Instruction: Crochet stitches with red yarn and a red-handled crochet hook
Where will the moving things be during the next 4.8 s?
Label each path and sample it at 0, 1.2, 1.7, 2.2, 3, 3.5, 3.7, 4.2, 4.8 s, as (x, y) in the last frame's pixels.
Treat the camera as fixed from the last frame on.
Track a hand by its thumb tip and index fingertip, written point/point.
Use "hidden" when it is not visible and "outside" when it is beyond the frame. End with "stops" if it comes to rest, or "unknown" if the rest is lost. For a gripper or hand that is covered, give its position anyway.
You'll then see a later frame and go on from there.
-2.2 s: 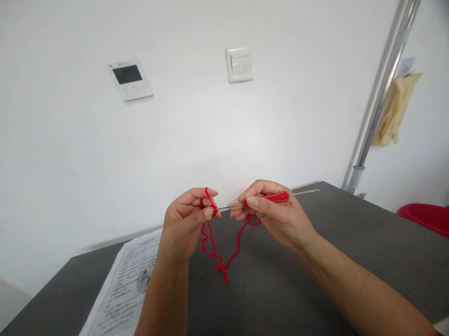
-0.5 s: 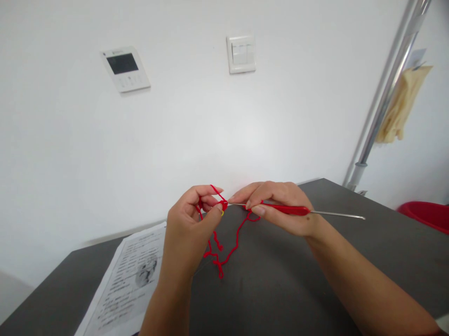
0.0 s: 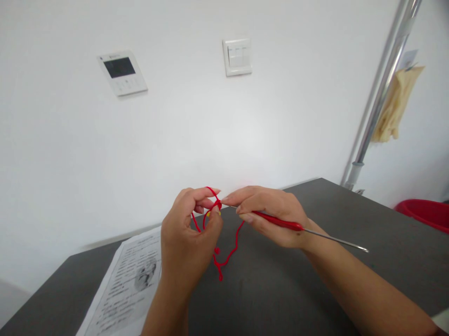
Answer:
red-handled crochet hook: (282, 222) (281, 202) (294, 210) (288, 229) (256, 231) (257, 212) (259, 210) (266, 200) (261, 189)
red yarn crochet piece: (217, 205) (219, 208) (225, 212) (220, 207) (228, 198) (214, 194) (217, 195) (216, 201) (216, 197)
left hand: (213, 208)/(217, 194) (223, 207)/(214, 192) (228, 209)/(220, 194) (215, 206)/(212, 192) (227, 196)/(218, 184) (210, 193)/(211, 185) (212, 194)/(213, 190) (223, 202)/(216, 193) (222, 198)/(218, 190)
right hand: (243, 216)/(236, 224) (256, 204)/(252, 205) (257, 214)/(255, 223) (249, 224)/(241, 229) (232, 220)/(228, 210) (229, 205)/(223, 205) (230, 206)/(226, 207) (231, 202)/(230, 201) (236, 189)/(236, 195)

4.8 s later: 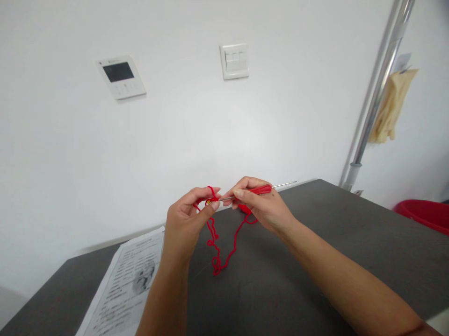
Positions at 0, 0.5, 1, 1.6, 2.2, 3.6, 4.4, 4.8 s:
red-handled crochet hook: (257, 191) (256, 194) (260, 219) (247, 229) (259, 215) (265, 219) (268, 207) (272, 203)
red yarn crochet piece: (214, 200) (214, 203) (217, 205) (219, 198) (214, 205) (217, 204) (216, 206) (218, 209)
left hand: (219, 201)/(216, 192) (216, 202)/(213, 191) (223, 205)/(219, 189) (228, 200)/(223, 187) (222, 205)/(216, 194) (224, 208)/(218, 201) (219, 208)/(214, 197) (219, 207)/(216, 196)
right hand: (233, 191)/(234, 197) (235, 193)/(234, 201) (231, 217)/(225, 215) (219, 218)/(216, 215) (226, 212)/(221, 212) (230, 218)/(223, 216) (234, 209)/(229, 209) (241, 205)/(237, 213)

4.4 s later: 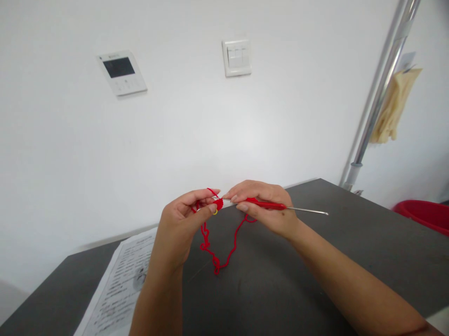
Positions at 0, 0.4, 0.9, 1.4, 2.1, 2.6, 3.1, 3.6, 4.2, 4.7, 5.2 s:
red-handled crochet hook: (269, 205) (274, 201) (277, 209) (267, 218) (257, 230) (253, 212) (260, 197) (260, 208) (258, 209) (258, 213) (245, 228)
red yarn crochet piece: (217, 203) (219, 206) (219, 205) (220, 198) (222, 196) (212, 193) (217, 203) (215, 201) (215, 203) (213, 204) (222, 196)
left hand: (220, 206)/(215, 194) (221, 205)/(217, 194) (213, 204)/(221, 195) (213, 203)/(212, 186) (227, 195)/(221, 186) (210, 192)/(214, 186) (221, 201)/(219, 196) (212, 194)/(215, 194) (220, 202)/(217, 184) (223, 203)/(219, 184) (228, 193)/(218, 177)
right hand: (236, 206)/(230, 207) (243, 203)/(238, 211) (239, 206)/(235, 215) (235, 213)/(228, 211) (231, 217)/(224, 213) (226, 204)/(219, 202) (231, 198)/(228, 198) (232, 208)/(220, 207) (230, 209)/(221, 211) (227, 213)/(220, 215) (224, 210)/(220, 209)

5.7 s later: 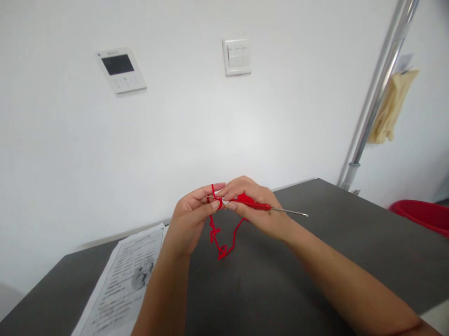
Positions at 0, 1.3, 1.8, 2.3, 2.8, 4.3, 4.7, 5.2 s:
red-handled crochet hook: (255, 205) (270, 207) (262, 219) (264, 208) (265, 197) (264, 215) (266, 211) (260, 234)
red yarn crochet piece: (219, 203) (207, 208) (216, 204) (214, 199) (217, 202) (210, 202) stops
left hand: (227, 202)/(226, 186) (210, 205)/(212, 194) (219, 200)/(219, 192) (218, 198)/(215, 190) (222, 199)/(218, 185) (208, 199)/(206, 186) (212, 199)/(206, 185) (209, 201)/(207, 186)
right hand: (225, 204)/(221, 205) (236, 212)/(233, 212) (228, 216)/(220, 215) (231, 204)/(224, 206) (236, 198)/(231, 197) (231, 211)/(222, 215) (233, 211)/(225, 214) (225, 222)/(218, 220)

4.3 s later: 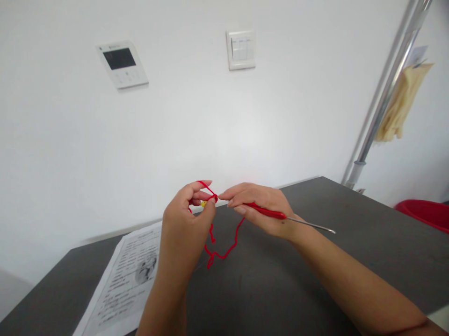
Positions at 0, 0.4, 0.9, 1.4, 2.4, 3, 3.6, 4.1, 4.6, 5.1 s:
red-handled crochet hook: (269, 213) (272, 209) (265, 231) (271, 211) (278, 209) (279, 215) (265, 232) (279, 207) (273, 226) (275, 220)
red yarn crochet piece: (214, 199) (215, 198) (213, 198) (218, 204) (222, 205) (221, 205) (214, 199) (218, 200) (223, 202) (223, 203)
left hand: (212, 196)/(209, 183) (215, 195)/(209, 181) (212, 198)/(210, 183) (220, 199)/(216, 185) (224, 202)/(222, 189) (220, 202)/(218, 188) (209, 200)/(210, 186) (214, 199)/(212, 185) (226, 199)/(222, 187) (227, 203)/(225, 189)
right hand: (235, 208)/(226, 212) (237, 208)/(229, 211) (229, 219)/(222, 217) (238, 215)/(231, 210) (243, 210)/(235, 216) (244, 211)/(233, 216) (230, 216)/(222, 214) (241, 204)/(231, 211) (237, 215)/(229, 211) (241, 215)/(231, 213)

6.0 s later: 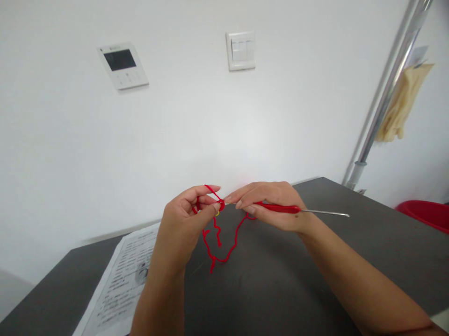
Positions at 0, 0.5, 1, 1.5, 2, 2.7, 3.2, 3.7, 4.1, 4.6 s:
red-handled crochet hook: (280, 208) (268, 226) (260, 225) (258, 211) (268, 188) (268, 206) (264, 226) (251, 224) (266, 208) (272, 197)
red yarn crochet piece: (220, 205) (219, 203) (231, 196) (215, 190) (218, 194) (219, 198) (221, 203) (226, 193) (221, 205) (208, 206)
left hand: (222, 203)/(220, 189) (215, 202)/(218, 188) (232, 195)/(226, 181) (212, 190)/(214, 180) (216, 194)/(216, 184) (215, 186)/(220, 189) (231, 204)/(229, 186) (231, 191)/(223, 175) (225, 203)/(228, 185) (211, 203)/(218, 188)
right hand: (242, 208)/(235, 214) (234, 218)/(225, 218) (235, 217)/(228, 210) (230, 202)/(225, 202) (235, 190)/(235, 192) (235, 204)/(227, 204) (231, 217)/(227, 217) (226, 204)/(222, 203) (231, 205)/(230, 207) (237, 198)/(235, 201)

